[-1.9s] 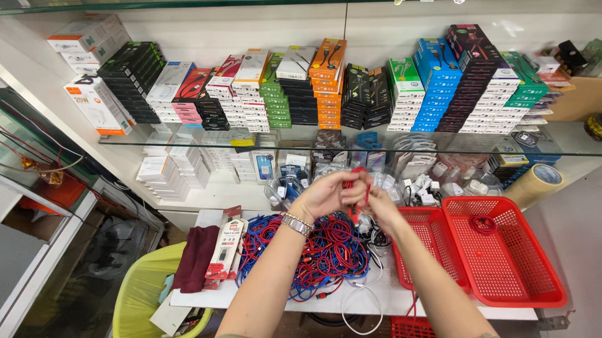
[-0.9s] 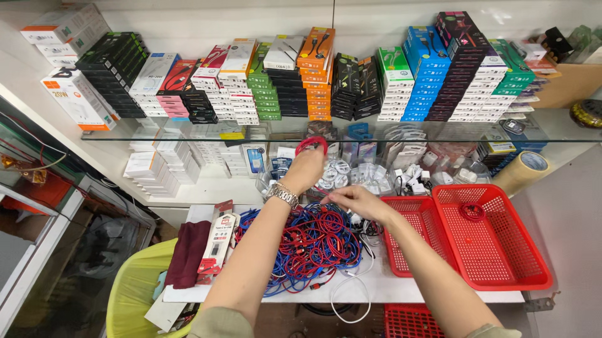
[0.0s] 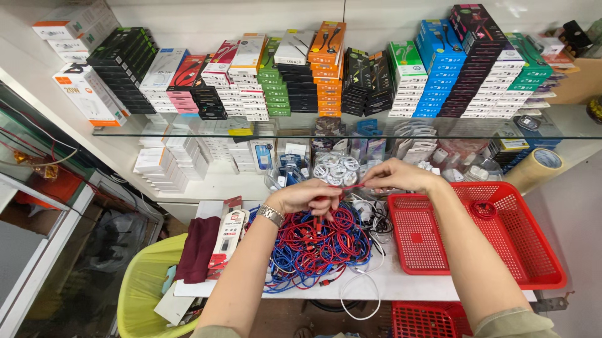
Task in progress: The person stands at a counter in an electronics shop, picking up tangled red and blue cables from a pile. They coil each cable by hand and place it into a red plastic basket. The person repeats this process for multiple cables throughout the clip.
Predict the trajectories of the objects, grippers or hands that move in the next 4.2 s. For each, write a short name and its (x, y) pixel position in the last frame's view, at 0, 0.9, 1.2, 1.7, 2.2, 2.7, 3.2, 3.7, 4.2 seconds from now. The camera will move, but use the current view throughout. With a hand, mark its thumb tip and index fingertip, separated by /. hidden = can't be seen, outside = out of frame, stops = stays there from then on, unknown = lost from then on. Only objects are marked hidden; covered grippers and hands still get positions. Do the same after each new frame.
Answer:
red braided cable: (329, 194) (319, 173) (326, 178) (351, 174) (403, 171) (420, 177) (399, 183) (425, 195) (480, 218)
left hand: (337, 187)/(329, 206) (326, 169)/(334, 172) (331, 171)/(338, 176) (350, 163)/(355, 170) (402, 161)/(411, 165) (417, 166)/(423, 182) (393, 158)/(395, 168) (418, 194)/(419, 192) (469, 213)/(468, 206)
right hand: (369, 184)/(362, 184) (329, 183)/(331, 183) (336, 189)/(338, 189) (383, 199)/(382, 191) (412, 177)/(409, 171) (422, 174)/(427, 149) (398, 181)/(403, 176) (436, 200)/(435, 194) (495, 227)/(495, 223)

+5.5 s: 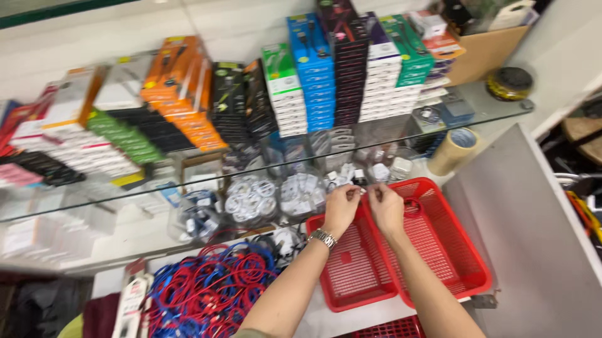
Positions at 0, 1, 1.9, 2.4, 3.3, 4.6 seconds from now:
red braided cable: hidden (198, 265) (223, 247) (259, 174) (215, 237) (199, 226)
left hand: (359, 189)/(358, 188) (178, 237)/(188, 235) (215, 240)/(217, 237) (213, 257)/(219, 255) (195, 252)/(181, 244) (173, 254)/(176, 262)
right hand: (369, 187)/(370, 188) (223, 278)/(223, 269) (224, 233)/(230, 228) (247, 194)/(243, 195) (222, 212)/(223, 215) (222, 185)/(223, 186)

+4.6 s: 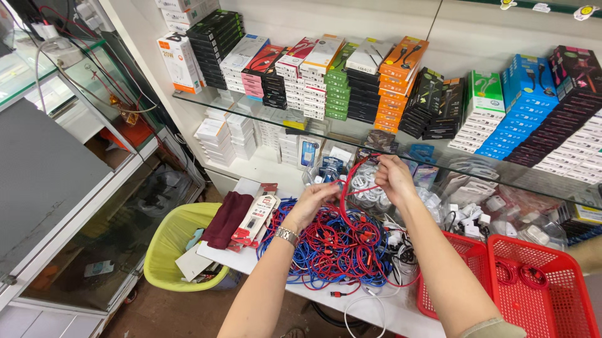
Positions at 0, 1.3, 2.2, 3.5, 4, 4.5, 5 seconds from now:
red braided cable: (354, 178) (333, 164) (375, 151) (346, 176) (358, 141) (349, 161) (346, 198)
left hand: (331, 186)/(331, 192) (306, 126)/(314, 134) (339, 169)/(338, 187) (364, 180)/(361, 190) (367, 144)/(373, 143) (338, 145)/(345, 155) (357, 196)/(347, 213)
right hand: (382, 158)/(383, 159) (372, 227)/(371, 218) (410, 148)/(405, 151) (381, 207)/(375, 211) (360, 212)/(350, 208) (393, 185)/(388, 183) (403, 186)/(398, 185)

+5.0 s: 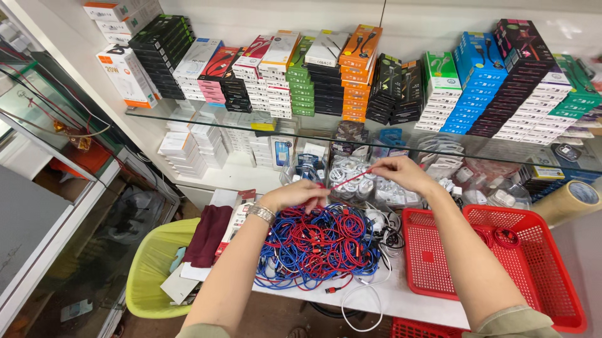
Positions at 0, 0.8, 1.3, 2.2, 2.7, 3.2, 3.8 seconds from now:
red braided cable: (322, 192) (330, 180) (328, 174) (342, 179) (409, 198) (526, 241) (517, 242)
left hand: (332, 189)/(325, 208) (331, 161)/(332, 177) (327, 168)/(324, 173) (336, 168)/(340, 176) (406, 187)/(405, 190) (514, 234)/(510, 231) (512, 230)/(510, 229)
right hand: (375, 171)/(370, 171) (340, 171)/(335, 167) (358, 178)/(359, 173) (363, 178)/(353, 165) (428, 214)/(417, 212) (535, 249)/(528, 246) (522, 256)/(523, 255)

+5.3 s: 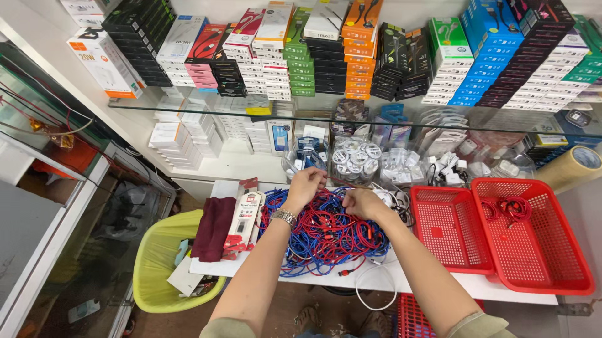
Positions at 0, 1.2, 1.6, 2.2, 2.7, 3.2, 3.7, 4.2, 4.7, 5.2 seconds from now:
red braided cable: (331, 197) (338, 177) (323, 179) (352, 178) (366, 183) (339, 188) (364, 186) (392, 172) (367, 163) (344, 155)
left hand: (321, 174)/(327, 175) (330, 160)/(335, 165) (288, 161)/(293, 163) (352, 189)/(342, 177) (347, 194)/(348, 175) (332, 173)/(333, 168) (295, 171)/(309, 187) (353, 180)/(357, 184) (367, 171)/(364, 171) (345, 165)/(340, 164)
right hand: (348, 214)/(347, 206) (347, 175)/(350, 160) (376, 175)/(370, 175) (364, 166)/(355, 160) (385, 167)/(379, 162) (358, 199)/(360, 192) (408, 161)/(407, 168) (407, 145)/(403, 150) (387, 141)/(388, 130) (378, 166)/(374, 163)

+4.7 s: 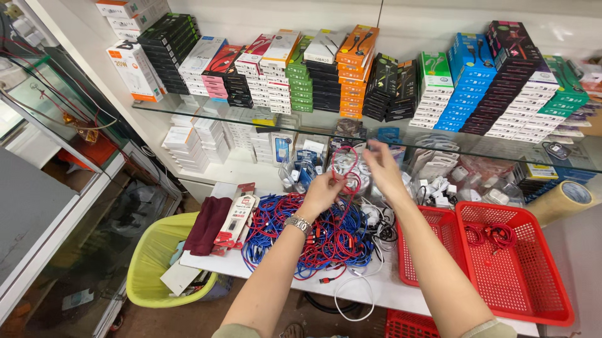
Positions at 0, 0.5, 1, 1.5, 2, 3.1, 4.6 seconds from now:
red braided cable: (348, 174) (326, 164) (350, 179) (330, 176) (332, 162) (349, 165) (369, 166)
left hand: (346, 181)/(345, 182) (326, 173)/(321, 172) (345, 194)/(347, 191) (311, 179)/(318, 182) (321, 167)/(323, 159) (323, 162)/(322, 161) (364, 165)/(360, 171)
right hand: (366, 155)/(370, 146) (355, 176)/(354, 174) (353, 173)/(349, 179) (399, 158)/(400, 165) (393, 163)/(397, 161) (394, 202)/(382, 193) (381, 171)/(379, 168)

